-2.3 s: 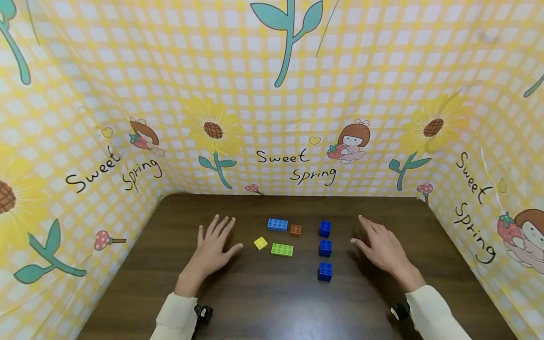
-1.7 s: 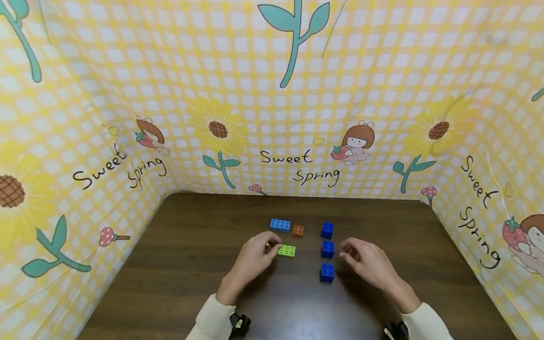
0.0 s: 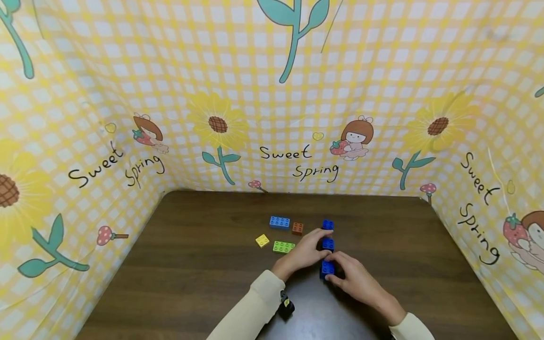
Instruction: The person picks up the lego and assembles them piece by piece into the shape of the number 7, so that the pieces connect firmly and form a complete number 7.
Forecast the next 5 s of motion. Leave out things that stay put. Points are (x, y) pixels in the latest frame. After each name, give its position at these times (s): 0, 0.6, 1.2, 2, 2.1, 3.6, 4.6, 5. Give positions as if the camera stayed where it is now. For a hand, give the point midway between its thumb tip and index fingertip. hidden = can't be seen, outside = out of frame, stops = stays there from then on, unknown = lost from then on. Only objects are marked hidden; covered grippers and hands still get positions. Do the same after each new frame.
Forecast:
dark blue square lego brick: (327, 246) (326, 247) (324, 249) (311, 249) (309, 250) (299, 270) stops
dark blue square lego brick: (327, 269) (327, 270) (328, 269) (331, 260) (331, 260) (319, 253) (303, 257) (300, 260)
left hand: (322, 240) (321, 245) (318, 249) (307, 248) (306, 248) (291, 268) stops
right hand: (315, 267) (316, 267) (315, 268) (317, 258) (317, 257) (305, 251) (290, 256) (288, 259)

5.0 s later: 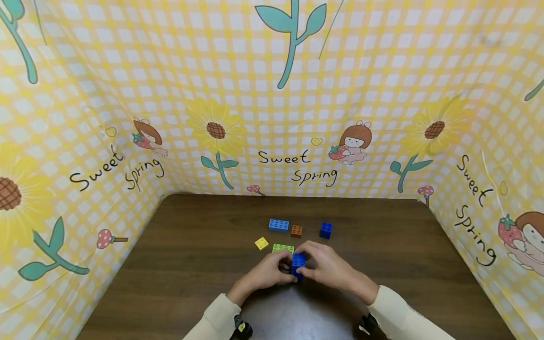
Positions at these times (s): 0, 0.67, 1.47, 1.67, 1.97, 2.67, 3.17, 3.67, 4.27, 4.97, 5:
left hand: (288, 271) (288, 270) (288, 270) (288, 271) (289, 271) (289, 269) (290, 260) stops
right hand: (287, 261) (286, 263) (286, 264) (286, 265) (287, 265) (287, 263) (290, 263) (314, 235) (315, 223) (315, 228) (315, 228)

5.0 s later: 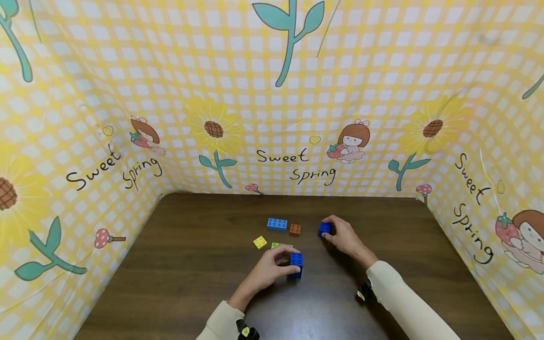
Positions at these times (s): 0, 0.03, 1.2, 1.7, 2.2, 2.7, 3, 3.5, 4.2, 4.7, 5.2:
dark blue square lego brick: (325, 230) (325, 230) (325, 230) (318, 232) (314, 234) (305, 245) (301, 248) (299, 251) stops
right hand: (313, 227) (313, 227) (311, 228) (305, 230) (300, 233) (291, 244) (287, 248) (286, 250) stops

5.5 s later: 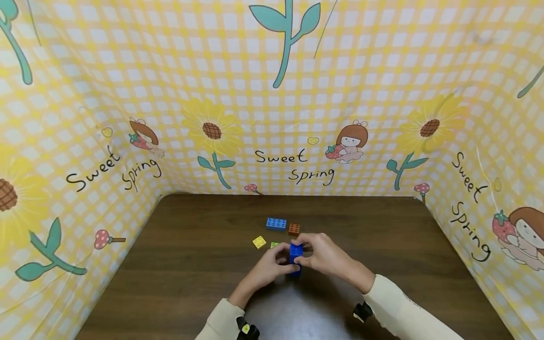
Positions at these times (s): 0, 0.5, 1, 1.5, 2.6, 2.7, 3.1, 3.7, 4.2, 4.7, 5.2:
dark blue square lego brick: (295, 270) (295, 271) (296, 270) (307, 268) (319, 264) stops
dark blue square lego brick: (295, 262) (295, 262) (297, 261) (307, 259) (321, 256) stops
dark blue square lego brick: (296, 251) (296, 252) (298, 250) (309, 249) (322, 244) stops
lime green lego plate: (275, 245) (275, 245) (275, 245) (275, 245) (275, 245) (275, 245) (275, 245) (275, 245) (275, 245) (285, 251) (286, 250)
left hand: (289, 257) (289, 258) (291, 258) (299, 257) (311, 252) (310, 252) (293, 242) (277, 243) (274, 250) stops
right hand: (283, 252) (284, 251) (287, 249) (299, 247) (312, 243) stops

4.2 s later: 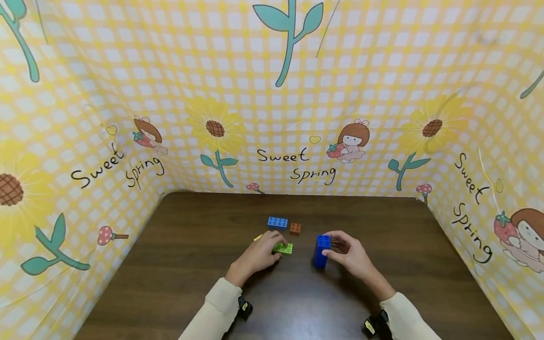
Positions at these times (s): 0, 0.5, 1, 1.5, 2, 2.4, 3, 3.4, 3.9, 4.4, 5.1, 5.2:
lime green lego plate: (284, 248) (285, 248) (285, 247) (283, 245) (283, 239) (285, 235) (295, 229) (300, 227) (311, 232) (316, 237) stops
left hand: (275, 249) (275, 248) (275, 249) (276, 246) (280, 240) (283, 237) (294, 232) (300, 231) (311, 235) (315, 240) stops

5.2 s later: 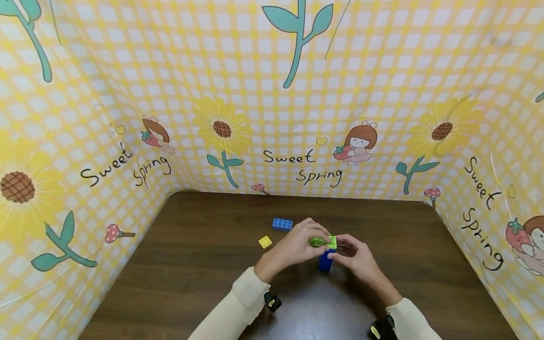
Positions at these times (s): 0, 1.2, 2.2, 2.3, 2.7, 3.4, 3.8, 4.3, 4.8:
dark blue square lego brick: (325, 267) (325, 267) (325, 267) (325, 267) (325, 267) (325, 267) (327, 265) (338, 259) (342, 254)
dark blue square lego brick: (326, 259) (326, 259) (326, 259) (326, 259) (326, 259) (326, 259) (330, 257) (340, 252) (345, 248)
dark blue square lego brick: (329, 251) (329, 251) (329, 251) (329, 251) (329, 251) (329, 251) (333, 249) (344, 243) (349, 239)
lime green lego plate: (323, 242) (325, 242) (324, 243) (325, 242) (325, 242) (324, 241) (327, 239) (338, 233) (344, 228)
left hand: (321, 245) (321, 245) (320, 247) (320, 247) (320, 247) (320, 245) (311, 238) (293, 237) (281, 243)
right hand: (320, 247) (319, 245) (319, 246) (319, 246) (319, 246) (319, 246) (323, 244) (334, 238) (339, 234)

